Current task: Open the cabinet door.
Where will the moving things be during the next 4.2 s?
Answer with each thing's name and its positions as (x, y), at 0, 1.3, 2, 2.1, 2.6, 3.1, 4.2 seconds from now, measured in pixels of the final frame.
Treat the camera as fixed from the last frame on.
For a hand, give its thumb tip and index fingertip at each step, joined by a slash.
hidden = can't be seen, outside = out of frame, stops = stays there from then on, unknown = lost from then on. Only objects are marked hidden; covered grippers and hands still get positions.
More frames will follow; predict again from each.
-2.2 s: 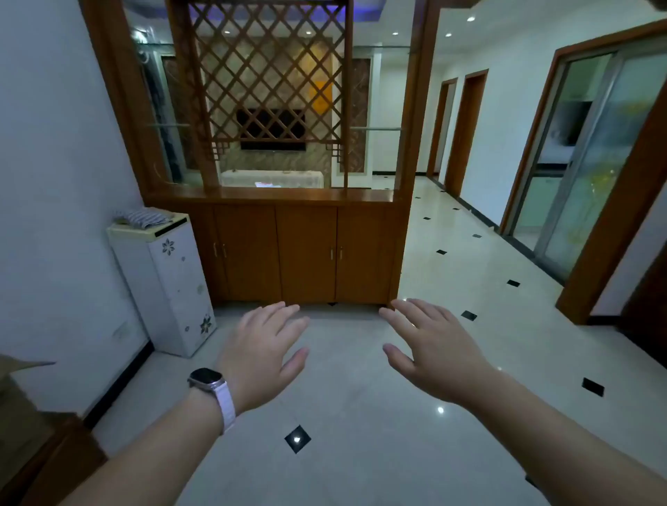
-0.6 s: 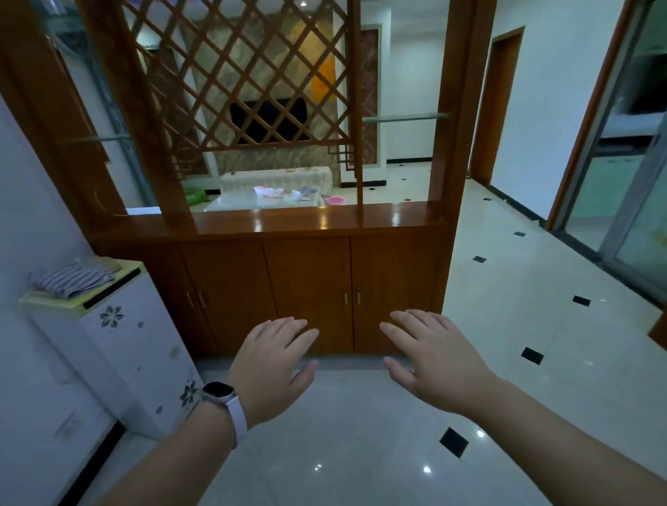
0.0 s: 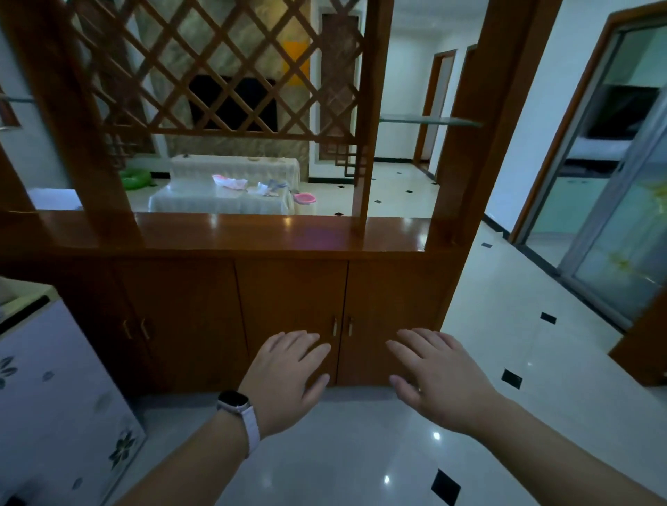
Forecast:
left-hinged wooden cabinet door: (292, 316) (292, 316) (292, 316) (292, 316) (287, 317) (288, 324) (250, 337)
right-hinged wooden cabinet door: (394, 315) (394, 315) (394, 315) (394, 315) (397, 317) (402, 319) (419, 344)
left hand: (325, 377)/(324, 353) (347, 291)/(342, 290) (333, 316)/(335, 314) (333, 319)/(335, 317) (339, 323)/(339, 320) (338, 339)/(338, 335) (313, 378)/(303, 386)
right hand: (391, 376)/(393, 349) (374, 292)/(376, 290) (356, 312)/(358, 314) (354, 315)/(356, 318) (350, 320)/(349, 324) (353, 332)/(352, 335) (371, 360)/(382, 369)

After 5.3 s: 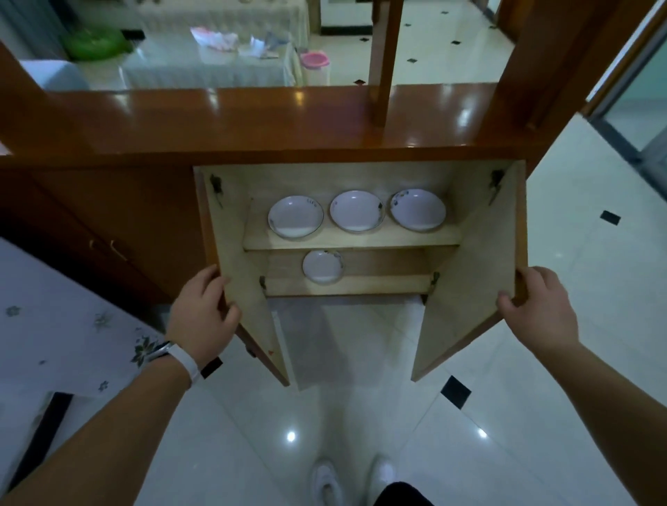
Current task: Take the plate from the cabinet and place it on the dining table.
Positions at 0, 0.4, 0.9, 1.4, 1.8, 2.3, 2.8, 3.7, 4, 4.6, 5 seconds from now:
left-hinged wooden cabinet door: (240, 282) (236, 285) (199, 269) stops
right-hinged wooden cabinet door: (479, 271) (485, 264) (489, 298) stops
white plate with 'Life' lettering: (295, 217) (295, 217) (295, 217) (295, 217) (295, 217) (295, 217) (295, 217) (293, 218) (291, 219) (287, 228) (300, 221)
left hand: (234, 307)/(225, 278) (212, 321)/(206, 297) (241, 306)/(245, 284) (237, 287)/(228, 269) (239, 262)/(240, 255) (268, 251)/(267, 245) (278, 231)/(270, 229) (269, 227)/(270, 220) (265, 231)/(269, 220) (260, 246)/(257, 227) (262, 236)/(265, 214)
right hand: (502, 292)/(519, 269) (500, 299)/(505, 282) (428, 283)/(428, 266) (344, 252)/(350, 244) (306, 240)/(313, 232) (301, 252)/(305, 244) (305, 231)/(312, 220) (315, 227)/(317, 218) (315, 228)/(317, 218) (317, 234)/(317, 216) (336, 237)/(337, 213)

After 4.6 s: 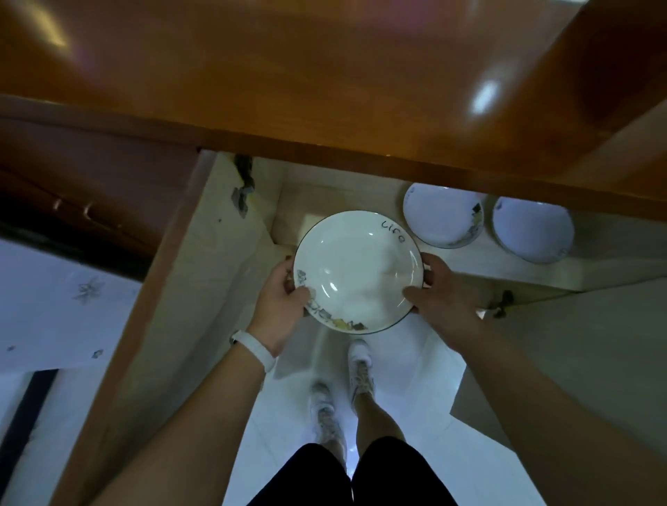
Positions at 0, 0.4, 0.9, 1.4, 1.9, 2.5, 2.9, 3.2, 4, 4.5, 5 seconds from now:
white plate with 'Life' lettering: (357, 272) (405, 318) (613, 502) hidden hidden hidden hidden hidden hidden hidden hidden
left hand: (309, 292)/(309, 263) (326, 328)/(340, 293) (460, 458)/(505, 411) unknown
right hand: (404, 290)/(409, 257) (464, 360)/(474, 308) outside unknown

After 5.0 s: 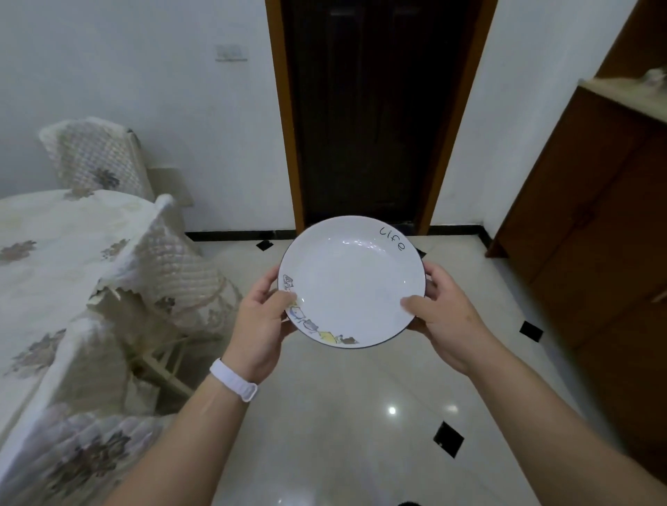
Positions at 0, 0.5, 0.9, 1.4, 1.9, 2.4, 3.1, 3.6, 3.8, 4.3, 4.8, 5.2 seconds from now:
white plate with 'Life' lettering: (351, 282) (370, 210) (356, 176) (301, 154) (249, 133) (220, 127) (175, 119) (114, 131) (92, 138) (56, 168) (41, 198) (48, 211)
left hand: (295, 298)/(293, 265) (336, 215)/(334, 195) (329, 180)/(326, 160) (275, 159)/(272, 143) (224, 137)/(219, 122) (200, 128)/(194, 114) (161, 116)/(150, 107) (97, 132)/(84, 121) (74, 140)/(60, 131) (49, 169)/(29, 165) (50, 190)/(26, 190) (63, 200)/(43, 205)
right hand: (402, 301)/(403, 262) (408, 216)/(405, 192) (390, 177)/(385, 157) (327, 153)/(324, 136) (271, 129)/(267, 115) (240, 121)/(233, 109) (197, 110)/(186, 99) (133, 119)/(120, 111) (110, 125)/(95, 116) (73, 147)/(51, 144) (45, 174)/(21, 179) (42, 188)/(22, 195)

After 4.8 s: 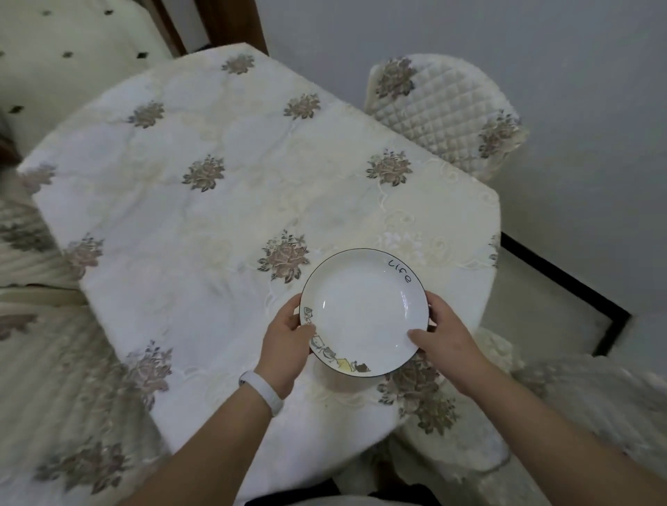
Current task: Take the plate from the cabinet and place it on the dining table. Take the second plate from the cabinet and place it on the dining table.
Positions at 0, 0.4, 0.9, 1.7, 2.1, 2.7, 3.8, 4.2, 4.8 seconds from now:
white plate with 'Life' lettering: (364, 312) (362, 313) (365, 306) (368, 293) (368, 293) (368, 293) hidden hidden hidden
left hand: (311, 331)/(314, 294) (321, 341)/(316, 309) (330, 334)/(323, 305) (289, 313)/(285, 303) (221, 372)/(213, 354) outside outside outside outside
right hand: (413, 338)/(409, 294) (410, 320)/(395, 286) (411, 311)/(395, 280) (401, 268)/(401, 253) (305, 319)/(300, 296) outside outside outside outside

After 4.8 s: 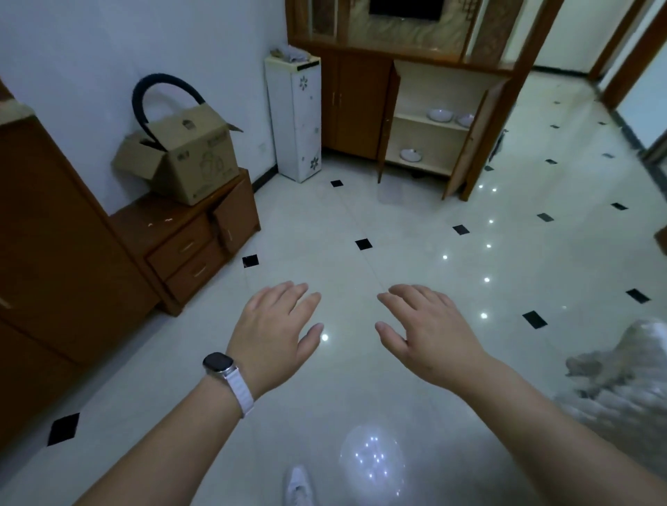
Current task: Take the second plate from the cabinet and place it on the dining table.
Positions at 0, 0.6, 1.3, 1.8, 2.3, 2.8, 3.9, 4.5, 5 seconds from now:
left hand: (316, 325)/(312, 300) (294, 219)/(294, 203) (349, 140)/(349, 133) (350, 114)/(351, 109) (344, 84)/(346, 81) (365, 87)/(366, 85) (427, 72)/(429, 72) (433, 62)/(435, 62) (435, 73)/(438, 71)
right hand: (383, 325)/(387, 304) (337, 214)/(345, 205) (379, 139)/(382, 139) (374, 114)/(380, 115) (362, 89)/(369, 90) (382, 85)/(387, 87) (441, 67)/(445, 71) (444, 59)/(449, 62) (449, 66)/(450, 71)

